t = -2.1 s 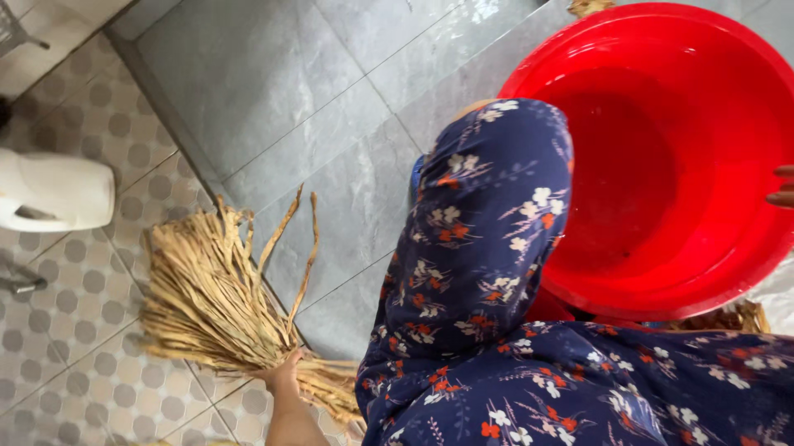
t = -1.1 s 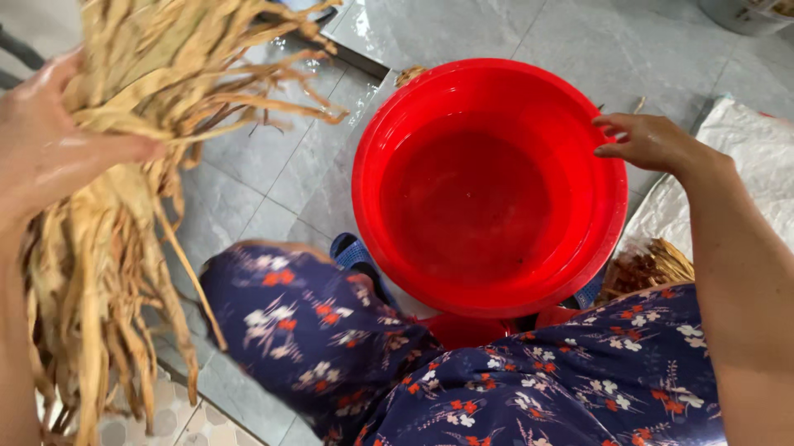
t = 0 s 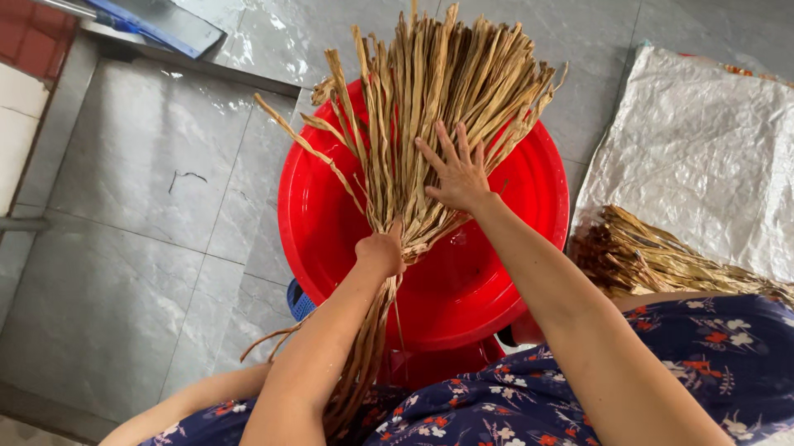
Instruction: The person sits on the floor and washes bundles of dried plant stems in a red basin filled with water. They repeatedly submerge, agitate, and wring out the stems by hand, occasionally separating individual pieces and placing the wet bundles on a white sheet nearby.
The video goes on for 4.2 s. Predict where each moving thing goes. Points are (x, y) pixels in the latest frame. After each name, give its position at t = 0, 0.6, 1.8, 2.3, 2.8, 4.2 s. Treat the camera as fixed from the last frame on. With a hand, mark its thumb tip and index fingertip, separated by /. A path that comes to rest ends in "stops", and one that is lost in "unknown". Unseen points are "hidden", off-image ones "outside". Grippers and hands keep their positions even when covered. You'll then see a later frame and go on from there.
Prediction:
large bundle of dried stems: (403, 211) (405, 222) (423, 244) (410, 250) (405, 249) (443, 203)
left hand: (399, 270)/(395, 216) (398, 282)/(392, 249) (425, 217)/(416, 190) (397, 233)/(398, 227) (387, 271)/(409, 272) (397, 199)/(383, 177)
right hand: (424, 194)/(416, 141) (423, 226)/(418, 189) (426, 190)/(432, 167) (439, 195)/(432, 175) (432, 299)/(395, 247) (411, 215)/(421, 201)

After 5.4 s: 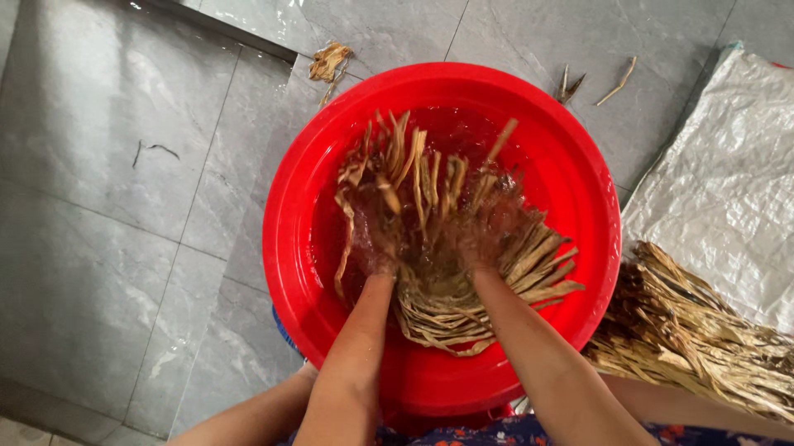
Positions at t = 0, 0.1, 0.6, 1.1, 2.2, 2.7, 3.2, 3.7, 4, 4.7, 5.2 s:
large bundle of dried stems: (447, 254) (445, 255) (435, 261) (419, 276) (476, 367) (483, 379) (462, 362) (503, 398) (493, 390) (492, 359) (503, 368)
left hand: (402, 239)/(377, 203) (403, 238)/(378, 206) (378, 220)/(341, 211) (385, 247)/(331, 195) (428, 388)/(404, 330) (471, 435)/(430, 325) (487, 370)/(439, 290) outside/(486, 355) (494, 388)/(467, 319) (521, 426)/(497, 297) (542, 427)/(491, 272)
right hand: (438, 227)/(464, 194) (436, 229)/(459, 197) (457, 219)/(468, 194) (415, 290)/(424, 243) (506, 369)/(497, 328) (520, 369)/(507, 324) (567, 388)/(579, 360) (557, 383)/(553, 358) (509, 417)/(560, 391) (532, 375)/(522, 359) (541, 381)/(547, 371)

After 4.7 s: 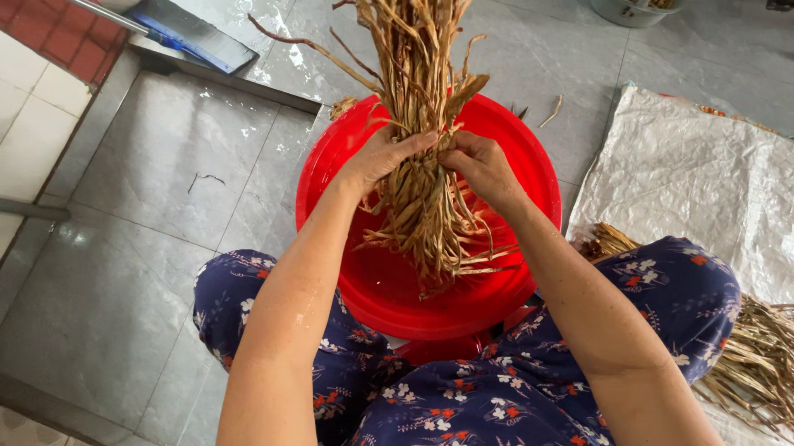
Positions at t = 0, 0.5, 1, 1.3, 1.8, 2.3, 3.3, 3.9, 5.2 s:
large bundle of dried stems: (422, 142) (426, 141) (414, 138) (413, 130) (401, 117) (432, 132) (421, 134) (427, 140) (410, 134)
left hand: (430, 140)/(424, 122) (435, 121)/(420, 110) (424, 117)/(416, 107) (431, 127)/(424, 111) (417, 103)/(411, 90) (447, 135)/(442, 111) (440, 130)/(432, 105) (445, 140)/(438, 108) (431, 110)/(405, 84)
right hand: (446, 153)/(442, 153) (445, 138)/(449, 139) (453, 148)/(454, 137) (444, 164)/(445, 165) (466, 162)/(448, 190) (461, 132)/(457, 123) (451, 159)/(457, 154) (471, 155)/(468, 149) (437, 163)/(445, 144)

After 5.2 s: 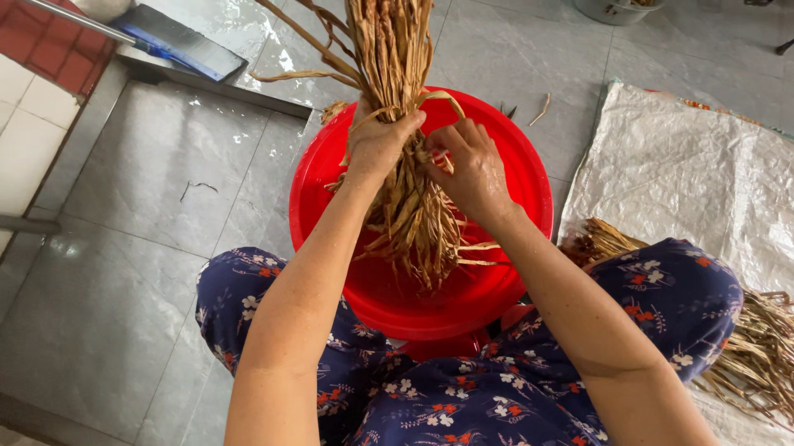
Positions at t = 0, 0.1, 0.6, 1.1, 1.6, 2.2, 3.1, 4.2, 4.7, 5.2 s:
large bundle of dried stems: (399, 136) (398, 135) (384, 129) (391, 127) (380, 129) (384, 131) (377, 127) (376, 129) (334, 120) (266, 190)
left hand: (419, 112)/(392, 87) (420, 112)/(390, 90) (402, 105)/(373, 88) (412, 114)/(383, 93) (403, 109)/(375, 90) (407, 115)/(380, 94) (399, 114)/(374, 89) (397, 122)/(384, 101) (348, 89)/(328, 76) unknown
right hand: (427, 164)/(434, 144) (432, 160)/(440, 147) (442, 155)/(452, 136) (452, 125)/(446, 142) (441, 162)/(440, 180) (435, 170)/(437, 175) (449, 144)/(446, 176) (459, 149)/(460, 154) (456, 166)/(459, 168) (450, 161)/(446, 158)

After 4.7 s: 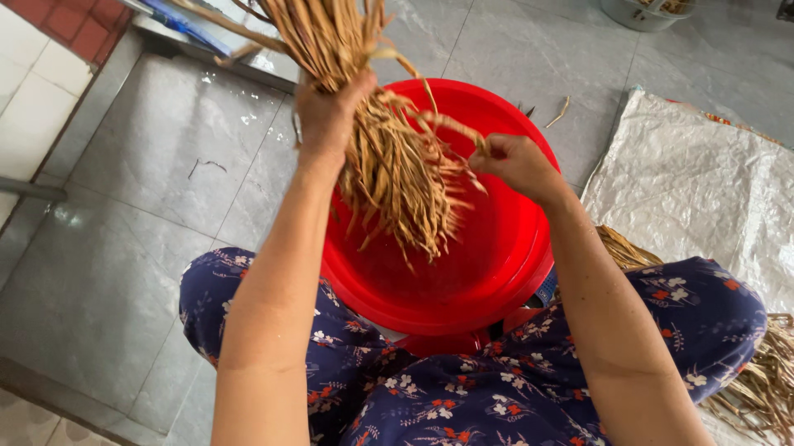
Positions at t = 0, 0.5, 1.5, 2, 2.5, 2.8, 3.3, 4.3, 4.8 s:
large bundle of dried stems: (360, 105) (291, 173) (227, 235) (229, 224) stops
small bunch of dried stems: hidden hidden hidden hidden hidden hidden (232, 186) (271, 87) (394, 207)
right hand: (475, 162)/(477, 164) (467, 157)/(463, 153) (421, 196)/(418, 195) (423, 184)/(418, 182) (388, 201)/(382, 201) (380, 199)/(374, 201) (288, 197)/(290, 185) (346, 82)/(335, 111) (423, 203)/(421, 212)

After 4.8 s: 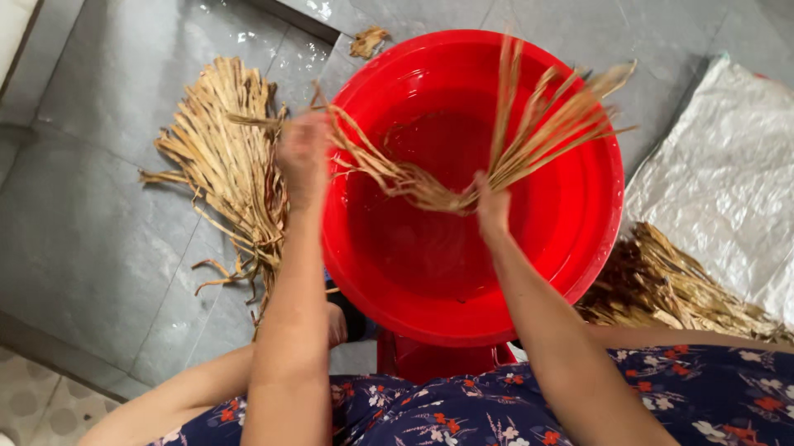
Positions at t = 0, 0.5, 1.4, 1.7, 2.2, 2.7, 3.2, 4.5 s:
small bunch of dried stems: (453, 198) (449, 250) (437, 234) (432, 245) (459, 269) (445, 296) (482, 213) (469, 177)
left hand: (320, 133)/(325, 126) (454, 240)/(429, 232) (436, 160)/(447, 146) (443, 165)/(446, 168) (451, 183)/(443, 189) (357, 126)/(342, 116) (328, 87)/(332, 85) (404, 217)/(392, 210)
right hand: (479, 173)/(473, 183) (464, 221)/(469, 212) (434, 166)/(460, 144) (439, 172)/(458, 155) (514, 184)/(501, 192) (481, 212)/(475, 215) (522, 120)/(513, 119) (522, 139)/(527, 133)

